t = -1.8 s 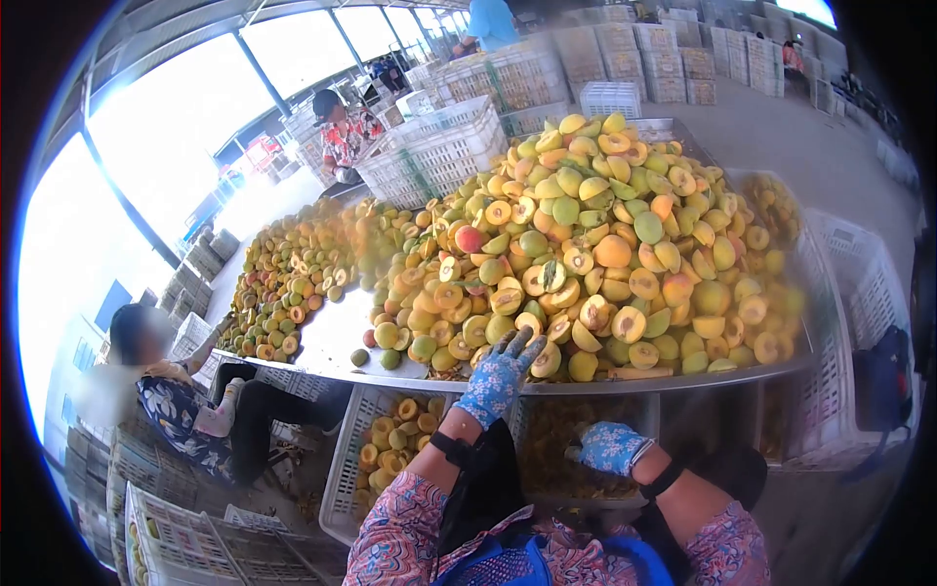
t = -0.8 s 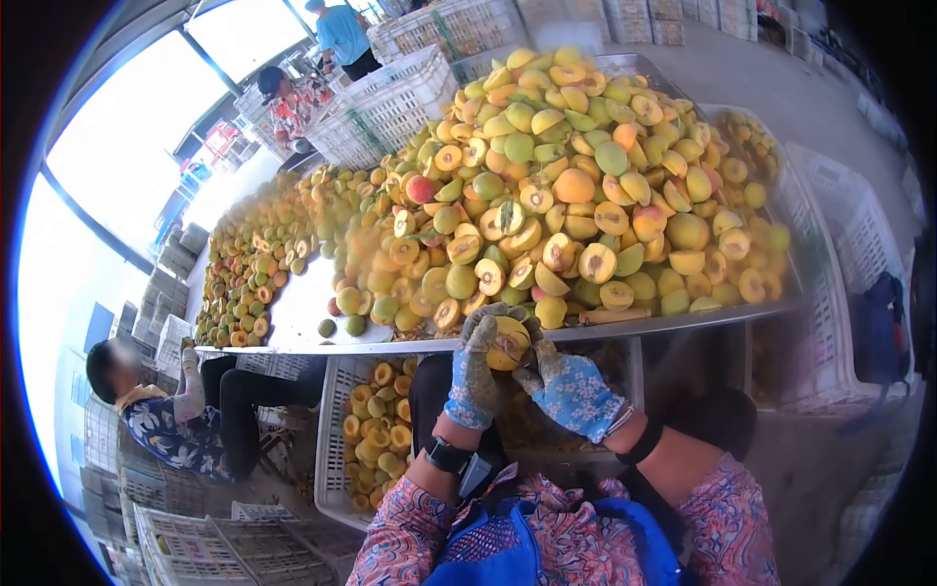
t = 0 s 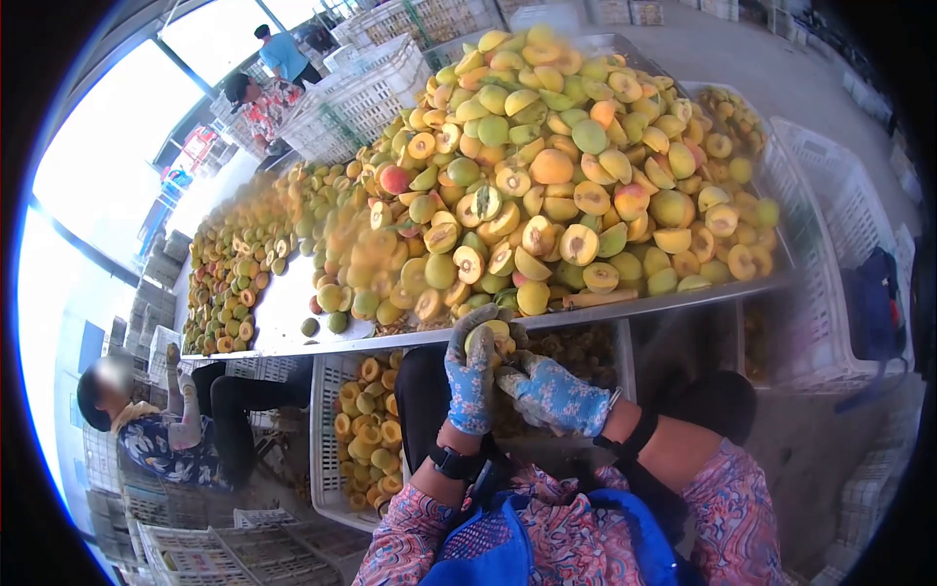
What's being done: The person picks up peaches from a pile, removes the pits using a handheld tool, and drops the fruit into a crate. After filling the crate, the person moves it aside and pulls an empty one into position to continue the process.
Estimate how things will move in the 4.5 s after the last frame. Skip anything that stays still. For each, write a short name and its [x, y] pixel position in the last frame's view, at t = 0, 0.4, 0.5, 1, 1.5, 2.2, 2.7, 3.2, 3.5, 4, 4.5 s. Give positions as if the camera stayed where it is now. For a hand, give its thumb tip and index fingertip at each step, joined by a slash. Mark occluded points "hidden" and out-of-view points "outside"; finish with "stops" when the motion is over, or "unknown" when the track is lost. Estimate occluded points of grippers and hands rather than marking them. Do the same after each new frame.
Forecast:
metal pitting tool: [505, 366] [507, 364] [507, 359] [509, 370] [525, 370] [484, 350] [497, 348] [503, 357] [494, 355] [490, 348] [494, 359]
left hand: [485, 329]/[493, 312] [488, 333]/[496, 312] [484, 336]/[498, 313] [443, 324]/[458, 311] [454, 289]/[447, 242] [445, 300]/[484, 316] [460, 296]/[492, 316] [490, 314]/[492, 338] [444, 323]/[478, 313] [454, 321]/[477, 314] [457, 332]/[472, 319]
right hand: [501, 374]/[504, 368] [502, 375]/[508, 392] [505, 373]/[510, 393] [520, 388]/[521, 373] [521, 390]/[531, 367] [488, 370]/[502, 343] [493, 374]/[506, 340] [500, 384]/[506, 361] [491, 374]/[506, 352] [489, 365]/[502, 351] [490, 378]/[498, 364]

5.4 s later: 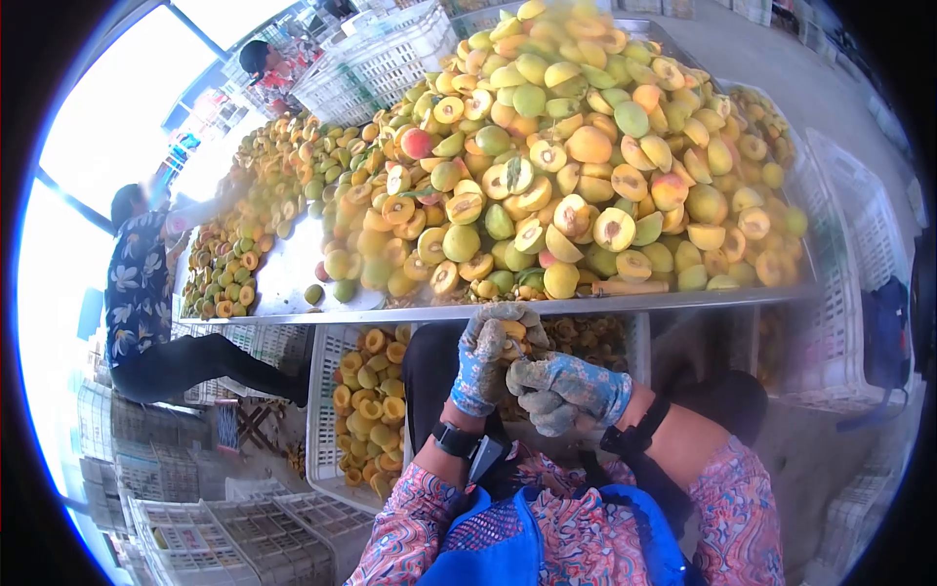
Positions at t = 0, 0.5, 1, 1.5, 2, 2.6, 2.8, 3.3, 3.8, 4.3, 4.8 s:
metal pitting tool: [529, 353] [552, 379] [518, 334] [504, 343] [507, 344] [512, 349] [513, 357] [519, 354] [517, 358] [515, 355] [537, 358]
yellow peach half: hidden hidden [421, 265] [486, 331] [502, 326] [506, 329] [501, 333] [504, 334] [510, 334] [508, 333] [407, 350]
left hand: [492, 326]/[516, 315] [374, 328]/[361, 307] [429, 270]/[421, 248] [457, 299]/[488, 295] [484, 309]/[499, 300] [484, 306]/[504, 300] [478, 305]/[504, 301] [483, 316]/[499, 302] [494, 310]/[513, 310] [474, 316]/[510, 309] [383, 324]/[409, 319]
right hand: [517, 371]/[530, 388] [547, 397]/[559, 374] [520, 365]/[531, 342] [501, 364]/[520, 335] [505, 365]/[514, 351] [505, 370]/[510, 347] [507, 374]/[508, 361] [509, 377]/[503, 377] [506, 379]/[516, 386] [505, 376]/[520, 382] [545, 382]/[544, 351]

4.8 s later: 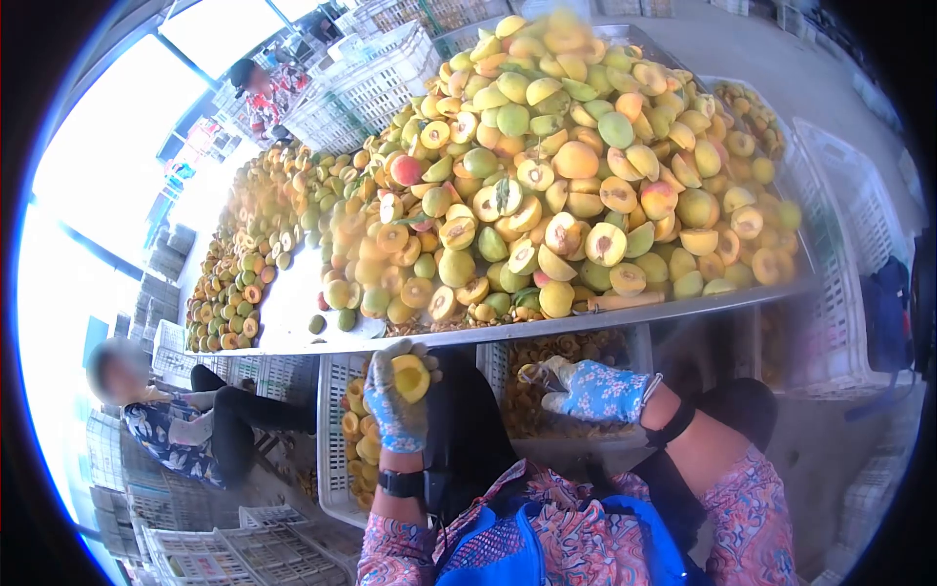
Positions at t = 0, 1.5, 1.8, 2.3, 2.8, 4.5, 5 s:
metal pitting tool: [537, 378] [573, 302] [539, 359] [562, 324] [547, 356] hidden hidden
yellow peach half: hidden [513, 344] [521, 342] [534, 347] [528, 348] hidden hidden
left hand: [383, 354]/[409, 347] [483, 321]/[507, 314] [492, 319]/[515, 305] [540, 341]/[534, 320] [507, 330]/[522, 315] [549, 362]/[546, 339] unknown
right hand: [546, 401]/[544, 370] [565, 328]/[572, 304] [538, 378]/[554, 354] [548, 351]/[548, 336] [541, 382]/[552, 356] [539, 415]/[557, 429] unknown

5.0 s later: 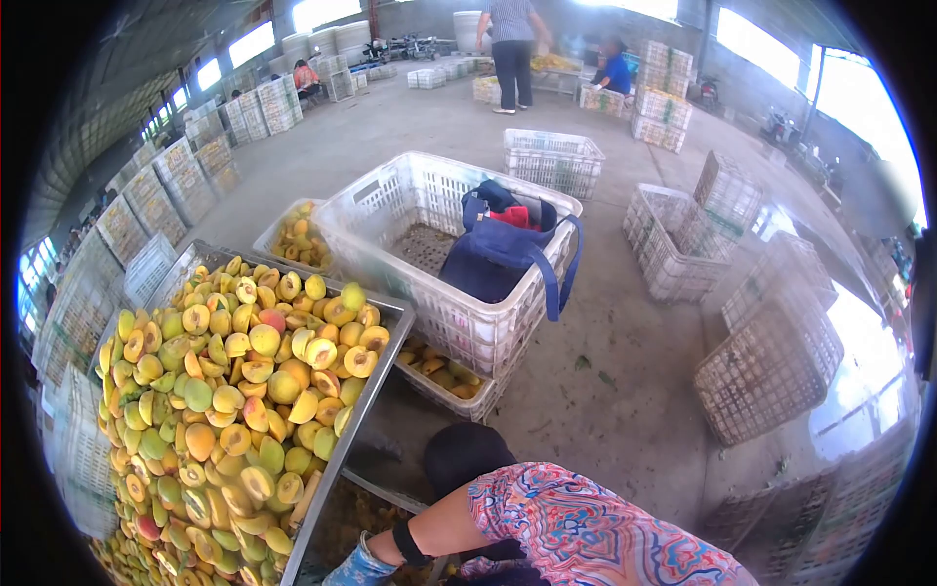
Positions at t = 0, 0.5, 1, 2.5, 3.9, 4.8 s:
metal pitting tool: hidden hidden hidden [282, 561] outside outside

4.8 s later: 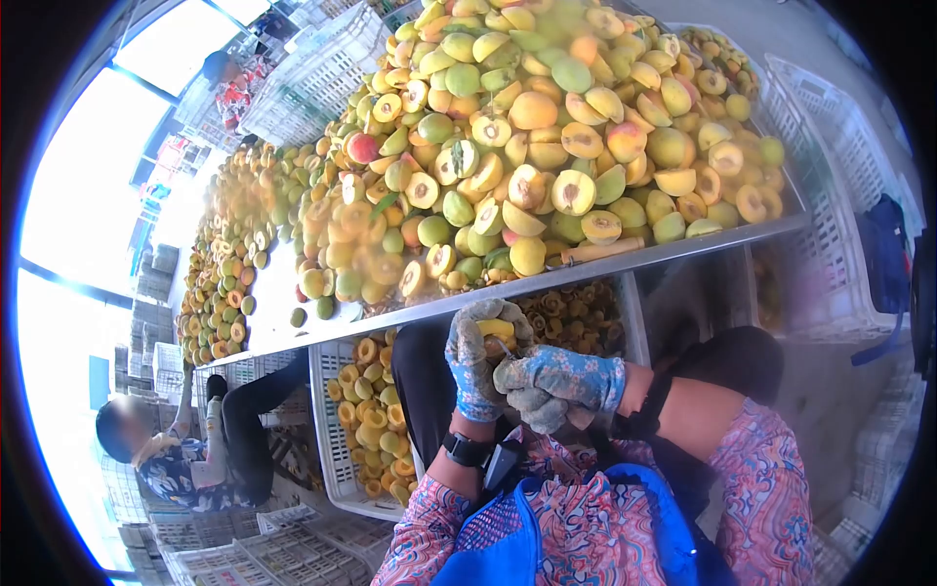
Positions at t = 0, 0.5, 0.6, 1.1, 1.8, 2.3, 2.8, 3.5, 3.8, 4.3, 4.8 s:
metal pitting tool: [505, 353] [514, 350] [520, 345] [538, 330] [502, 301] [516, 288] [507, 315] [508, 339] [506, 337] [527, 349] hidden
yellow peach half: [495, 335] [418, 351] [364, 374] hidden hidden hidden hidden hidden hidden hidden hidden
yellow peach half: [439, 259] [439, 259] [439, 259] [434, 255] [477, 301] [496, 308] [489, 314] [495, 315] [493, 315] [372, 377] hidden
left hand: [465, 327]/[495, 308] [383, 333]/[406, 316] [349, 353]/[354, 339] [446, 259]/[425, 251] [458, 281]/[470, 265] [492, 300]/[495, 283] [461, 286]/[472, 271] [478, 304]/[486, 287] [476, 314]/[494, 290] [357, 358]/[369, 342] [421, 287]/[422, 268]
right hand: [499, 376]/[522, 387] [523, 373]/[527, 346] [537, 371]/[544, 339] [534, 351]/[547, 327] [500, 329]/[509, 295] [507, 318]/[511, 307] [509, 345]/[520, 318] [500, 360]/[508, 356] [498, 364]/[518, 376] [539, 378]/[544, 357] [541, 380]/[543, 364]

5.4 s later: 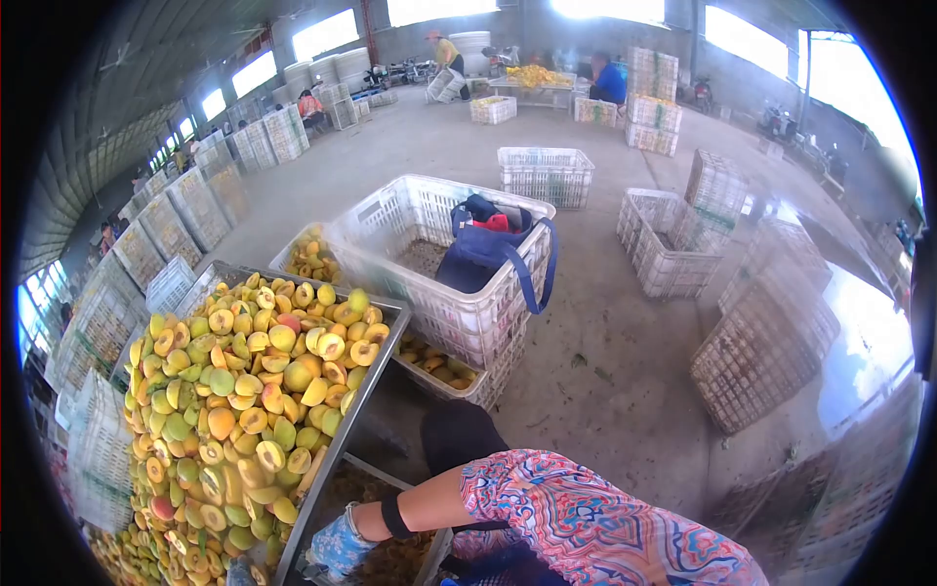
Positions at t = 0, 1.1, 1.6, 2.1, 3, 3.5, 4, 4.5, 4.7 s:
metal pitting tool: hidden outside outside outside outside [332, 584] [359, 548] [364, 550] [367, 552]
left hand: [265, 573]/[248, 557] outside/[310, 585] outside outside outside outside outside outside outside
right hand: [342, 579]/[332, 566] outside outside outside outside outside [369, 563]/[361, 550] [374, 563]/[368, 550] [375, 565]/[370, 551]

